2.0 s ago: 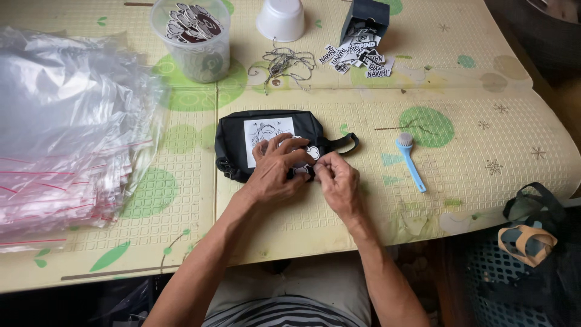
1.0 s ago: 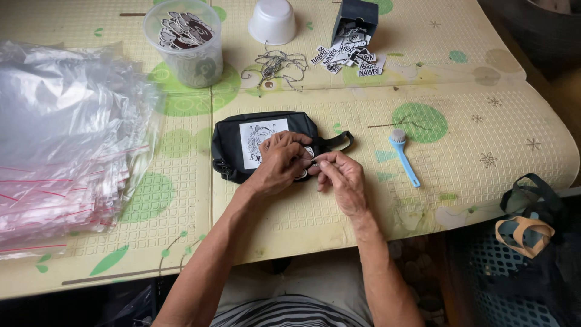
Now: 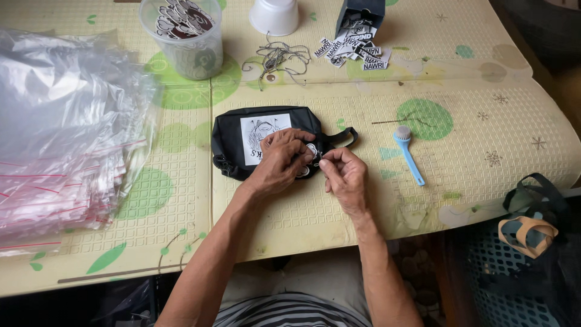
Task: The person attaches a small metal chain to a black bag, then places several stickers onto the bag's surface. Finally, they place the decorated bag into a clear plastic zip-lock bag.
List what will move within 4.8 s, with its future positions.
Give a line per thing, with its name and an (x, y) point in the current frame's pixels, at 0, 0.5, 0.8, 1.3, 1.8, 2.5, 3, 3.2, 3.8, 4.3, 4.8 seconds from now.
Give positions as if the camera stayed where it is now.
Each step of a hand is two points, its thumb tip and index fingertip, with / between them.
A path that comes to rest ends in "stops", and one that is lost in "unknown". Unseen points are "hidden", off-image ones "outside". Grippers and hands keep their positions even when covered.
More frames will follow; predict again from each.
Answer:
small metal ball chain: (318, 159) (315, 156) (316, 157) (317, 157) (318, 162) (319, 166) (315, 169) (314, 170) (314, 171) (315, 165) (312, 172)
right hand: (323, 160)/(323, 158) (317, 159)/(317, 157) (318, 160)/(317, 159) (324, 156)/(319, 154) (326, 160)/(324, 156) (330, 158)/(328, 145) (317, 167)/(317, 164) (317, 166)/(323, 165) (316, 164)/(325, 164) (316, 164)/(325, 162) (309, 179)/(318, 173)

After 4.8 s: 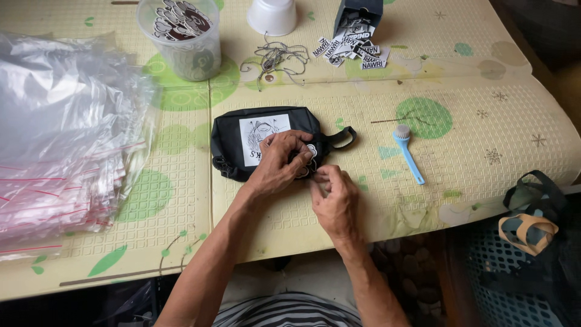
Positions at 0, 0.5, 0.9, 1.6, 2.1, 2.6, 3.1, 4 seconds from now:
small metal ball chain: (312, 172) (318, 182) (315, 171) (303, 156) (308, 150) (311, 161) (311, 170) (314, 161)
brown ape-and-crossbones tag: (304, 154) (306, 159) (307, 159) (302, 149) (298, 143) (303, 151) (304, 153) (302, 148)
right hand: (309, 179)/(318, 173) (328, 192)/(326, 192) (335, 175)/(330, 178) (313, 151)/(308, 157) (312, 147)/(309, 151) (317, 166)/(314, 159) (314, 176)/(315, 167) (319, 157)/(316, 161)

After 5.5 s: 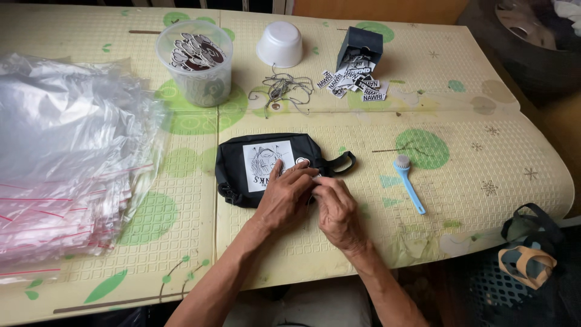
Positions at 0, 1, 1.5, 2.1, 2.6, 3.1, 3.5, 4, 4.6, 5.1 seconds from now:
left hand: (312, 190)/(313, 190) (312, 192)/(311, 188) (310, 189)/(312, 182) (307, 191)/(312, 183) (306, 190)/(310, 185) (301, 186)/(304, 174) (308, 195)/(309, 175) (308, 190)/(308, 181) (313, 186)/(309, 171) (302, 188)/(306, 178)

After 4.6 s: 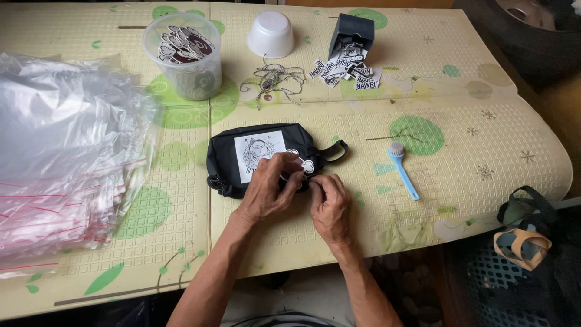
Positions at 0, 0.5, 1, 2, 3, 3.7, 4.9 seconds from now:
small metal ball chain: (306, 179) (303, 179) (304, 178) (298, 179) (298, 185) (308, 196) (308, 196)
brown ape-and-crossbones tag: (293, 165) (293, 164) (294, 163) (289, 163) (290, 165) (290, 178) (290, 178)
left hand: (304, 174)/(300, 159) (294, 178)/(298, 167) (295, 174)/(294, 165) (288, 178)/(289, 170) (290, 180)/(291, 175) (269, 206)/(260, 181) (262, 197)/(257, 181)
right hand: (314, 180)/(312, 183) (312, 182)/(310, 184) (312, 183)/(312, 187) (305, 187)/(305, 191) (304, 192)/(305, 198) (334, 161)/(333, 162) (370, 86)/(383, 84)

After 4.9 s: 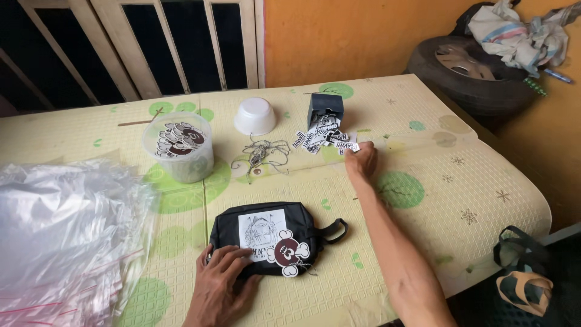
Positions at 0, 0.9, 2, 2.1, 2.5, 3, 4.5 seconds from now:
black zippered pouch: (263, 238) (262, 243) (262, 243) (262, 243) (261, 245) (264, 247) (309, 242)
brown ape-and-crossbones tag: (288, 252) (288, 252) (288, 252) (288, 252) (288, 254) (295, 252) (334, 256)
NAWRI logo sticker: (350, 149) (308, 191) (256, 270) (256, 259) (288, 273) stops
left hand: (260, 277)/(254, 262) (254, 268)/(240, 255) (237, 252)/(239, 250) (236, 252)/(229, 247) (242, 268)/(225, 264) (236, 271)/(211, 253) outside
right hand: (348, 151)/(358, 148) (313, 176)/(318, 164) (276, 244)/(279, 234) (277, 233)/(277, 226) (283, 224)/(284, 220) (295, 228)/(298, 220) (339, 236)/(339, 225)

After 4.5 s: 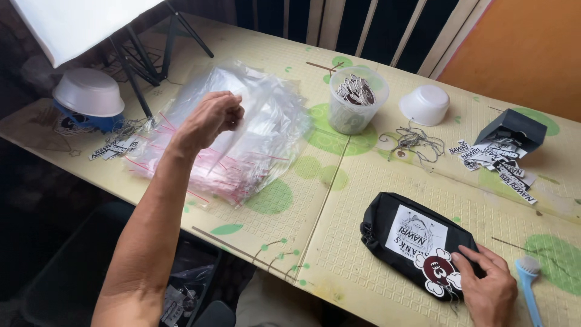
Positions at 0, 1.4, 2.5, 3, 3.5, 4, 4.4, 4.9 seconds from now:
black zippered pouch: (420, 242) (418, 243) (428, 249) (427, 247) (420, 254) (413, 250) (421, 245) (423, 242)
brown ape-and-crossbones tag: (438, 271) (435, 271) (446, 280) (446, 279) (447, 285) (444, 278) (446, 271) (446, 271)
clear zip-lock bag: (231, 141) (249, 225) (306, 194) (309, 192) (324, 195) stops
left hand: (241, 98)/(234, 107) (334, 206)/(342, 206) (353, 204)/(352, 202) (355, 205)/(350, 201) (367, 208)/(361, 206) (368, 210)/(360, 209) (367, 207)/(359, 209) (378, 224)/(360, 215)
right hand: (457, 256)/(464, 248) (458, 256)/(464, 249) (465, 264)/(476, 257) (465, 262)/(475, 256) (461, 261)/(471, 255) (455, 248)/(465, 246) (373, 268)/(375, 247) (373, 257)/(368, 238)

